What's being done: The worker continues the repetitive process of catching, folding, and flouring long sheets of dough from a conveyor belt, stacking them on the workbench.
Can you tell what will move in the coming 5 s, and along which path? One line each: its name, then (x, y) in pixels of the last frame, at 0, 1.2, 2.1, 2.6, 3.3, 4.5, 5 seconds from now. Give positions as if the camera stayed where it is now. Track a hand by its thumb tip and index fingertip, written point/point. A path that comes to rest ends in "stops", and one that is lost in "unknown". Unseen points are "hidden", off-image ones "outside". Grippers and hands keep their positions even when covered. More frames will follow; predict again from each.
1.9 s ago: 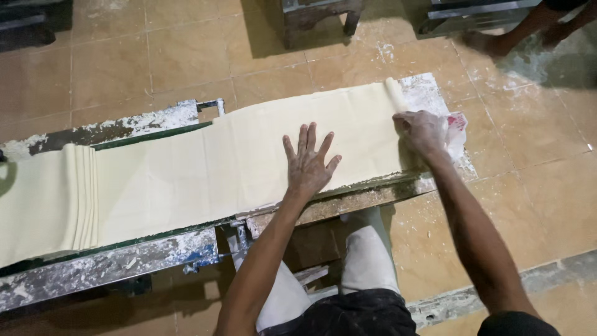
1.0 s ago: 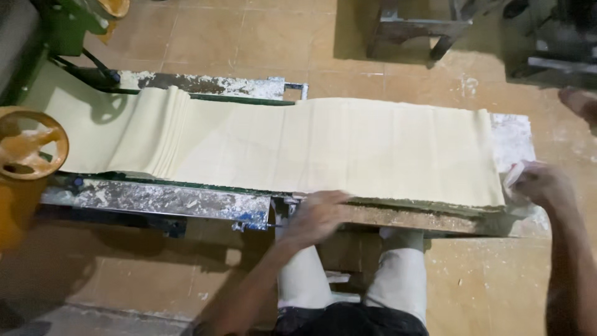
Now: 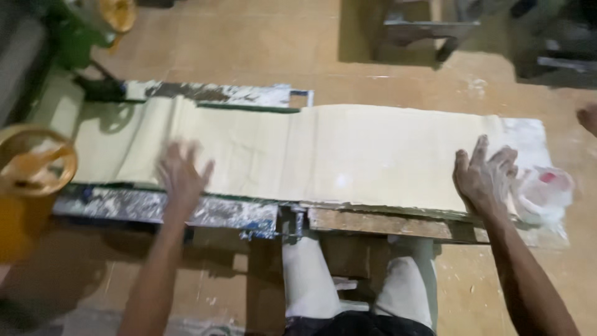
long pale dough sheet: (289, 154) (297, 159) (299, 152) (302, 154) (289, 151) stops
left hand: (215, 170)/(197, 153) (168, 140)/(147, 129) (282, 96)/(280, 100) (483, 153)/(476, 154) (417, 223)/(419, 216) (336, 140)/(336, 120) (342, 162)/(334, 141)
right hand: (466, 155)/(489, 142) (459, 152)/(484, 140) (469, 165)/(483, 158) (563, 248)/(576, 238) (519, 195)/(529, 199) (402, 162)/(385, 139) (377, 173)/(382, 148)

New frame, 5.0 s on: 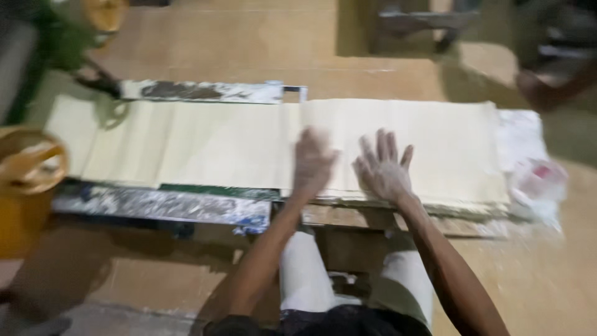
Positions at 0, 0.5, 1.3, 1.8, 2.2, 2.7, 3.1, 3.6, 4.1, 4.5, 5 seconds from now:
long pale dough sheet: (280, 149) (298, 153) (295, 152) (297, 153) (294, 151) (299, 151) (301, 152) (296, 153) (295, 140) (288, 153) (292, 149)
left hand: (333, 159)/(324, 138) (135, 146)/(123, 139) (181, 130)/(174, 139) (123, 106)/(121, 108) (57, 87)/(59, 85) (170, 147)/(157, 145) (191, 157)/(185, 157) (140, 119)/(141, 128) (381, 151)/(384, 146) (325, 165)/(322, 152) (332, 205)/(322, 168)
right hand: (368, 168)/(373, 143) (419, 156)/(429, 136) (422, 162)/(421, 152) (422, 153)/(438, 135) (425, 158)/(439, 139) (425, 156)/(439, 139) (426, 156)/(441, 138) (426, 157)/(440, 138) (416, 117)/(395, 121) (443, 140)/(454, 133) (476, 124)/(483, 127)

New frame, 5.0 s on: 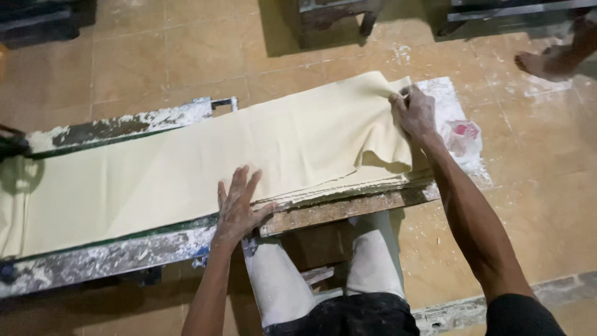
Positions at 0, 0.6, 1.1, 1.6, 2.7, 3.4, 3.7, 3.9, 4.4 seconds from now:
left hand: (276, 210)/(259, 176) (357, 202)/(353, 172) (397, 199)/(394, 161) (378, 250)/(385, 234) (189, 200)/(169, 185) (28, 205)/outside (13, 212)/(25, 185) (54, 178)/(70, 151) (88, 200)/(70, 194)
right hand: (394, 101)/(400, 103) (381, 111)/(386, 97) (417, 121)/(423, 102) (444, 156)/(443, 151) (375, 113)/(398, 96) (322, 155)/(324, 127) (322, 152)/(324, 126) (321, 150)/(325, 124) (323, 144)/(337, 121)

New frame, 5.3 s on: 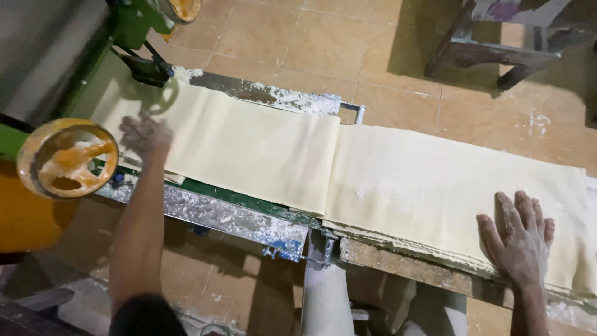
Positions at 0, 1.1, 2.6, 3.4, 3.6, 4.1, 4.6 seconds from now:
long pale dough sheet: (336, 170) (331, 171) (307, 154) (330, 165) (330, 167) (350, 178) (350, 182)
left hand: (168, 127)/(151, 128) (211, 169)/(186, 174) (305, 188)/(305, 181) (401, 241)/(401, 207) (437, 263)/(433, 227) (311, 218)/(317, 202) (295, 226)/(310, 211)
right hand: (486, 226)/(502, 201) (356, 208)/(362, 196) (307, 129)/(305, 141) (563, 231)/(560, 245) (584, 233)/(581, 244) outside outside

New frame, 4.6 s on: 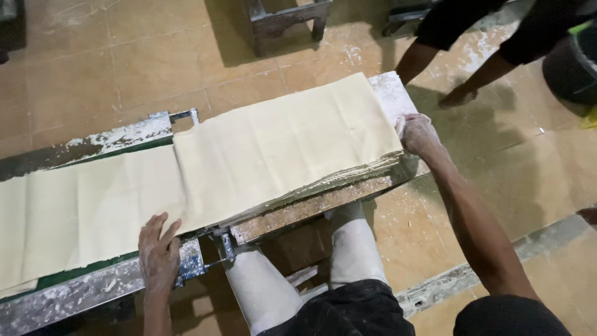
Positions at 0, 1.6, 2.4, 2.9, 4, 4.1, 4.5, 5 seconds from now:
long pale dough sheet: (201, 177) (177, 181) (188, 180) (185, 178) (174, 176) (182, 173) (179, 175) (174, 178)
left hand: (175, 244)/(179, 223) (80, 263)/(29, 284) (32, 258)/(21, 264) outside (179, 249)/(155, 246) (187, 244)/(165, 245) (205, 210)/(183, 214) (87, 219)/(42, 217)
right hand: (401, 137)/(405, 144) (283, 134)/(278, 127) (320, 133)/(329, 111) (270, 144)/(265, 130) (233, 141)/(238, 116) (269, 139)/(281, 119) (333, 123)/(342, 103) (325, 124)/(338, 125)

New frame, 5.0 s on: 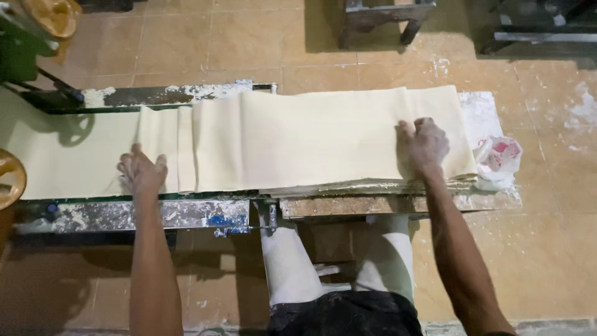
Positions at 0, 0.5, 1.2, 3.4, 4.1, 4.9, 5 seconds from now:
long pale dough sheet: (243, 145) (260, 143) (261, 149) (261, 149) (258, 151) (250, 147) (254, 143)
left hand: (171, 159)/(140, 147) (314, 165)/(300, 138) (364, 205)/(359, 170) (147, 158)/(118, 147) (113, 147)/(118, 146) (235, 185)/(233, 175) (262, 183)/(259, 169)
right hand: (404, 129)/(416, 134) (462, 122)/(472, 129) (484, 167)/(483, 166) (348, 157)/(361, 134) (269, 144)/(276, 133) (357, 121)/(366, 121) (395, 124)/(404, 122)

